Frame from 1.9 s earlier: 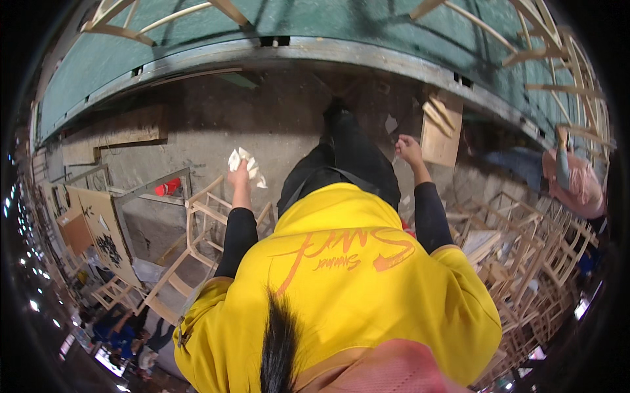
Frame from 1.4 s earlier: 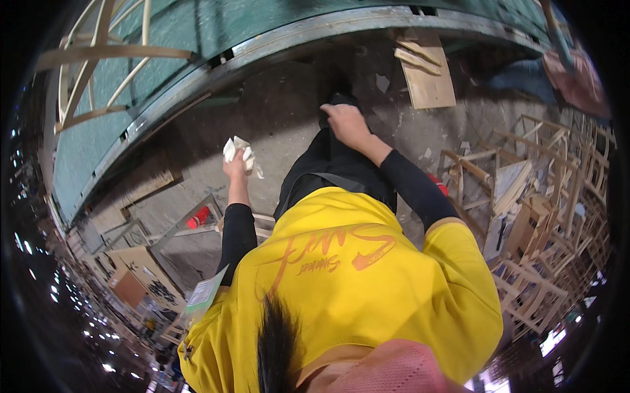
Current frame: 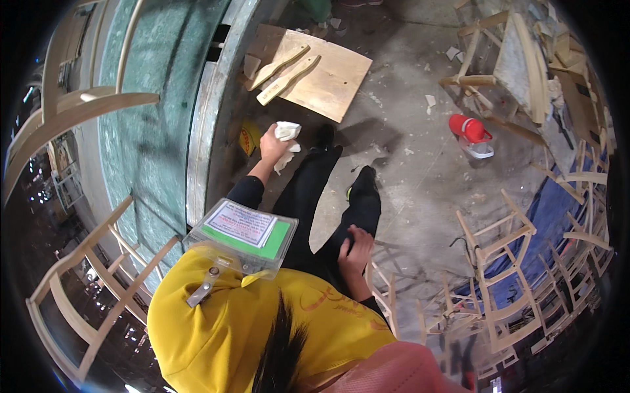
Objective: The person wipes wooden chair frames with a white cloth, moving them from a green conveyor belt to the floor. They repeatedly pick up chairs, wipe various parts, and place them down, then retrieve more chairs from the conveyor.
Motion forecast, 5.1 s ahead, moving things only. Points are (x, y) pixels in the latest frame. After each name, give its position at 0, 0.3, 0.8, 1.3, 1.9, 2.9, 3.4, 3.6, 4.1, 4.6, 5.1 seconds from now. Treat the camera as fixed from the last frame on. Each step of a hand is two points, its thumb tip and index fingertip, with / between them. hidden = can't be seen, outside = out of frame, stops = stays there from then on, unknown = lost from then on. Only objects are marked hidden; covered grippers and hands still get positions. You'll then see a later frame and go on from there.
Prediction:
bunch of white cloth scraps: (286, 138) (298, 125) (305, 101) (311, 84) (282, 83) (294, 96) (301, 103) (316, 102) stops
left hand: (290, 140)/(277, 125) (302, 113)/(300, 105) (327, 98)/(326, 87) (311, 89)/(307, 81) (286, 81)/(286, 81) (317, 83)/(312, 76) (310, 110)/(307, 102) (322, 105)/(322, 96) (325, 106)/(319, 92) (327, 113)/(325, 101) (320, 108)/(321, 96)
right hand: (350, 239)/(356, 226) (367, 170)/(380, 163) (384, 130)/(393, 124) (399, 125)/(406, 121) (404, 125)/(406, 121) (389, 131)/(389, 128) (375, 135)/(374, 133) (396, 141)/(398, 138) (402, 135)/(403, 130) (397, 129)/(399, 126) (385, 145)/(388, 143)

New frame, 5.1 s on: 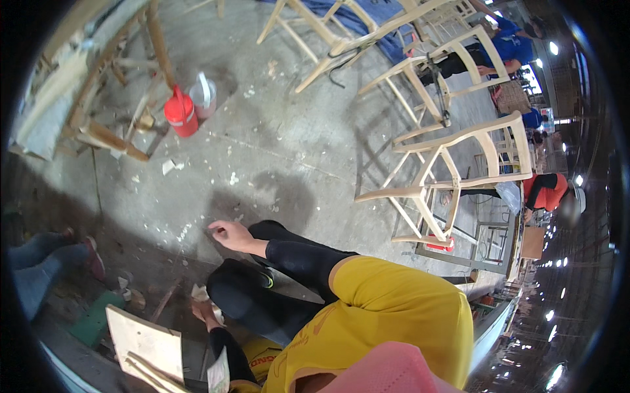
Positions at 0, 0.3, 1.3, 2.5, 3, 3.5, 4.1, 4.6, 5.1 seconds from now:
bunch of white cloth scraps: (205, 300) (224, 340) (169, 137) hidden hidden hidden outside outside outside
left hand: (207, 297)/(195, 296) (227, 329)/(212, 330) (190, 130)/(154, 119) unknown
right hand: (217, 232)/(215, 226) (307, 192)/(307, 183) (397, 179)/(391, 183) (369, 6)/(365, 10) outside outside outside outside (420, 5)/(417, 6)

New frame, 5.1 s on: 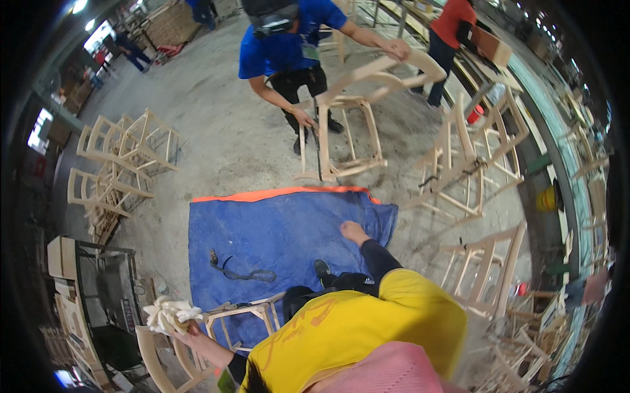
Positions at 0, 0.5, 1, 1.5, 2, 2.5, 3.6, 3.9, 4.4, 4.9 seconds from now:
bunch of white cloth scraps: (171, 314) (147, 213) (136, 134) (126, 110) (119, 91) (107, 89) (77, 132) (68, 146) (54, 173) (48, 198)
left hand: (161, 312)/(160, 308) (137, 214)/(140, 212) (129, 136)/(132, 133) (121, 111)/(123, 110) (115, 92)/(116, 92) (104, 91)/(104, 91) (75, 133)/(75, 134) (67, 147)/(67, 148) (53, 174)/(53, 175) (47, 198)/(47, 200)
right hand: (341, 229)/(342, 232) (286, 176)/(289, 176) (265, 150)/(267, 153) (220, 86)/(222, 88) (203, 77)/(206, 79) (176, 70)/(178, 71) (117, 104)/(118, 105) (90, 127)/(90, 127) (82, 148)/(84, 149) (63, 184)/(64, 185)

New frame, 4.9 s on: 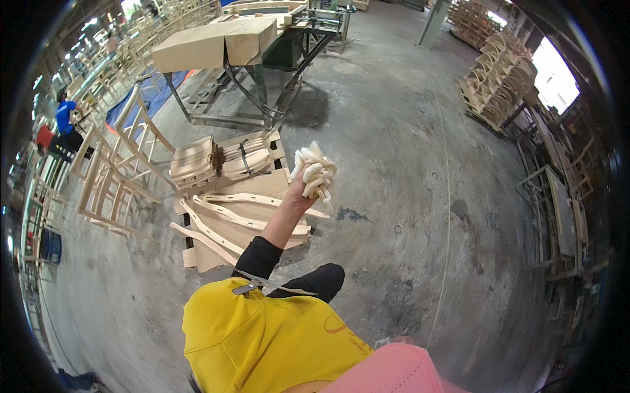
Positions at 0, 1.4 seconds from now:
bunch of white cloth scraps: (315, 172) (430, 53)
left hand: (306, 160)/(317, 159) (429, 48)/(426, 48)
right hand: (401, 333)/(404, 333) (473, 128)/(472, 129)

